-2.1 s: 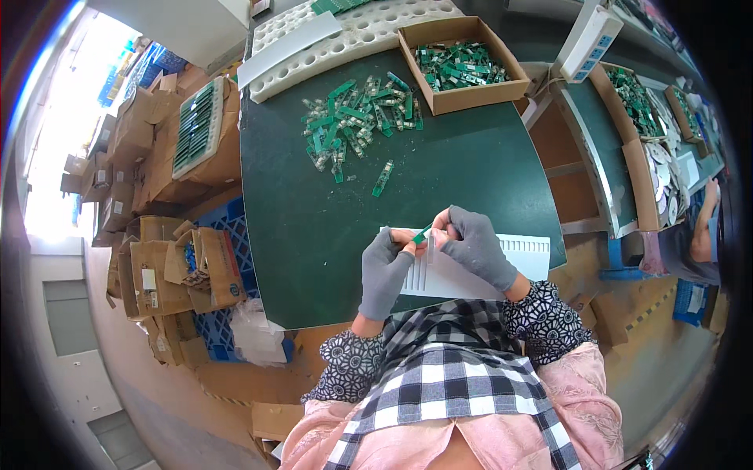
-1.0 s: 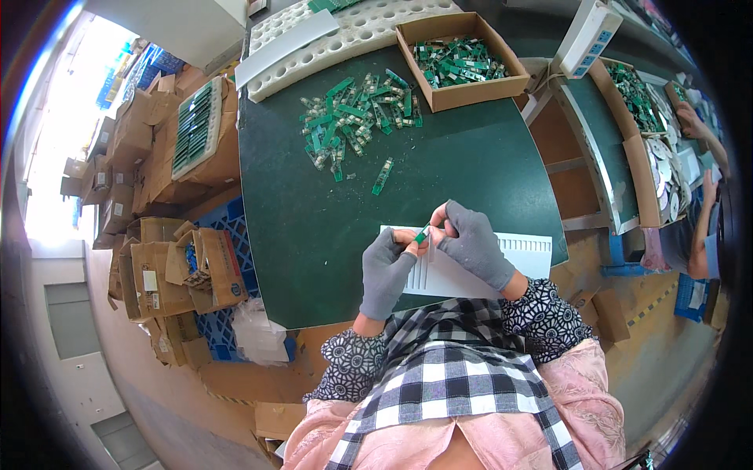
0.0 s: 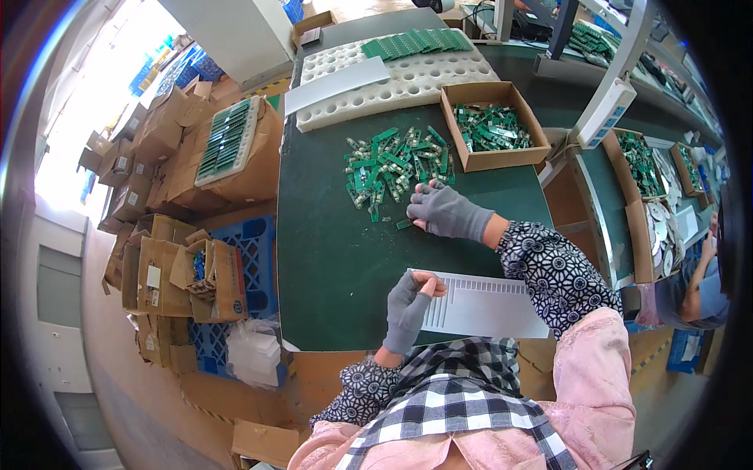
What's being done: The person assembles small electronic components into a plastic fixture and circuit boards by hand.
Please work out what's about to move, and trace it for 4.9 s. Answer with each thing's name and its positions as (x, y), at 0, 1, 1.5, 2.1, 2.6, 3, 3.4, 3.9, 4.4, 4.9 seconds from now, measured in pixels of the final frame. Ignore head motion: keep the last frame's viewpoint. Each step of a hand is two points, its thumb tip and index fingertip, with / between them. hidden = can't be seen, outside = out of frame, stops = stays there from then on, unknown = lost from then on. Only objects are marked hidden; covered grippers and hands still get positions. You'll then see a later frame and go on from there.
narrow green circuit board: (407, 221) (424, 265) (447, 293) (437, 271) (435, 270) (440, 283) (440, 284) (440, 283) (484, 184) hidden
left hand: (428, 282)/(434, 282) (400, 280)/(407, 278) (426, 296)/(431, 299) (417, 284)/(425, 284) (417, 283)/(424, 285) (426, 287)/(429, 291) (427, 287)/(430, 290) (427, 289)/(430, 290) (418, 286)/(426, 288) (424, 283)/(431, 284)
right hand: (417, 226)/(415, 218) (471, 297)/(473, 284) (455, 292)/(454, 294) (449, 307)/(450, 303) (460, 300)/(460, 298) (452, 285)/(454, 281) (449, 284)/(451, 281) (447, 285)/(452, 279) (501, 188)/(497, 195) (429, 185)/(438, 177)

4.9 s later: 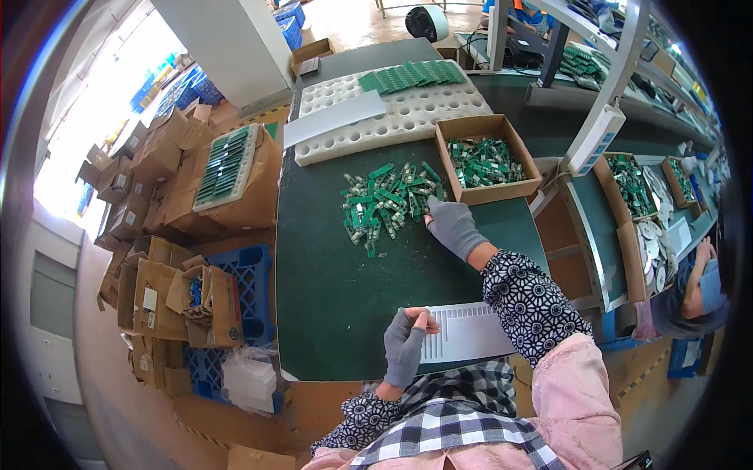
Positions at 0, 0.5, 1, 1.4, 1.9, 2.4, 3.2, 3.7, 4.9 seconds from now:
narrow green circuit board: hidden (442, 279) (445, 306) (435, 296) (433, 297) (441, 312) (443, 306) hidden hidden
narrow green circuit board: hidden (434, 218) (434, 218) (434, 218) (434, 218) (434, 218) (434, 218) (434, 218) (430, 295)
right hand: (425, 220)/(434, 212) (464, 268)/(463, 276) (465, 296)/(464, 295) (452, 342)/(453, 341) (458, 327)/(459, 324) (451, 314)/(453, 311) (455, 305)/(459, 302) (463, 216)/(469, 202) (455, 321)/(454, 316)

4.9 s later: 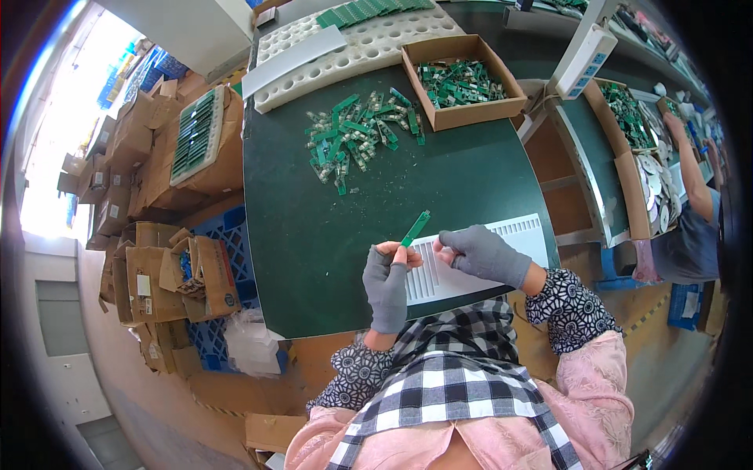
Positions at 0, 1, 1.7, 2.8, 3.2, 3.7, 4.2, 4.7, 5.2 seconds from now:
narrow green circuit board: (414, 229) (426, 239) (425, 245) hidden hidden hidden hidden hidden hidden
narrow green circuit board: hidden hidden hidden hidden (409, 135) (414, 232) (414, 239) (392, 243) (409, 240)
left hand: (399, 249)/(404, 249) (411, 254)/(412, 254) (412, 256)/(413, 256) (412, 252)/(418, 251) (413, 254)/(418, 252) (417, 249)/(412, 237) (390, 252)/(400, 252) (372, 260)/(379, 260) (390, 257)/(398, 256)
right hand: (444, 257)/(443, 251) (444, 239)/(444, 241) (436, 242)/(437, 241) (393, 136)/(402, 129) (398, 144)/(407, 150) (425, 228)/(420, 238) (423, 237)/(422, 246) (428, 234)/(421, 238) (438, 283)/(439, 279)

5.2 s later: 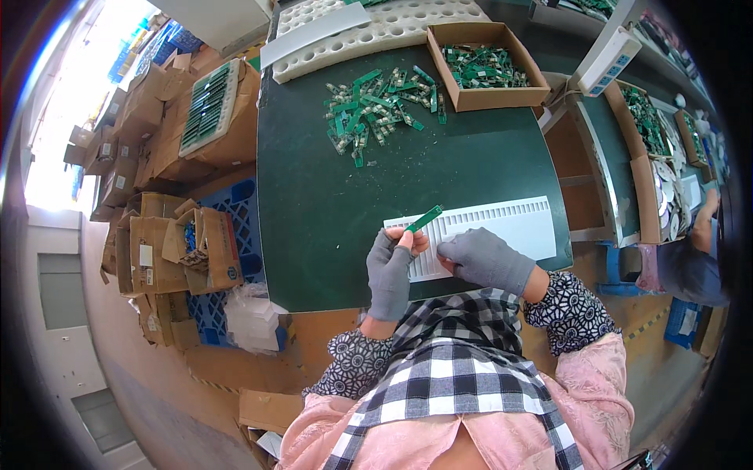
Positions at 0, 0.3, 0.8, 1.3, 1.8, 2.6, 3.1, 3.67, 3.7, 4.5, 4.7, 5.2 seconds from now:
white label sheet: (472, 239) (474, 250) (481, 260) (481, 260) (481, 260) (481, 260) (481, 260) (488, 260) (489, 262) (482, 234) (481, 235) (484, 240)
narrow green circuit board: (412, 121) (412, 121) (412, 121) (412, 121) (412, 121) (417, 128) (434, 157) (420, 204) (423, 205) (438, 209) (433, 208) (449, 226)
left hand: (403, 234)/(411, 234) (401, 233)/(408, 233) (417, 241)/(420, 240) (417, 243)/(419, 241) (415, 238)/(420, 238) (417, 241)/(424, 244) (411, 229)/(423, 222) (407, 227)/(419, 223) (409, 227)/(421, 224) (421, 230)/(430, 228) (420, 231)/(429, 228) (437, 241)/(440, 240)
right hand: (449, 265)/(451, 261) (451, 274)/(452, 270) (444, 232)/(446, 232) (440, 235)/(442, 231) (439, 230)/(445, 223) (414, 137)/(426, 122) (448, 164)/(442, 172) (475, 257)/(476, 249) (477, 257)/(478, 249) (459, 235)/(462, 231) (458, 238)/(460, 233) (461, 227)/(462, 226)

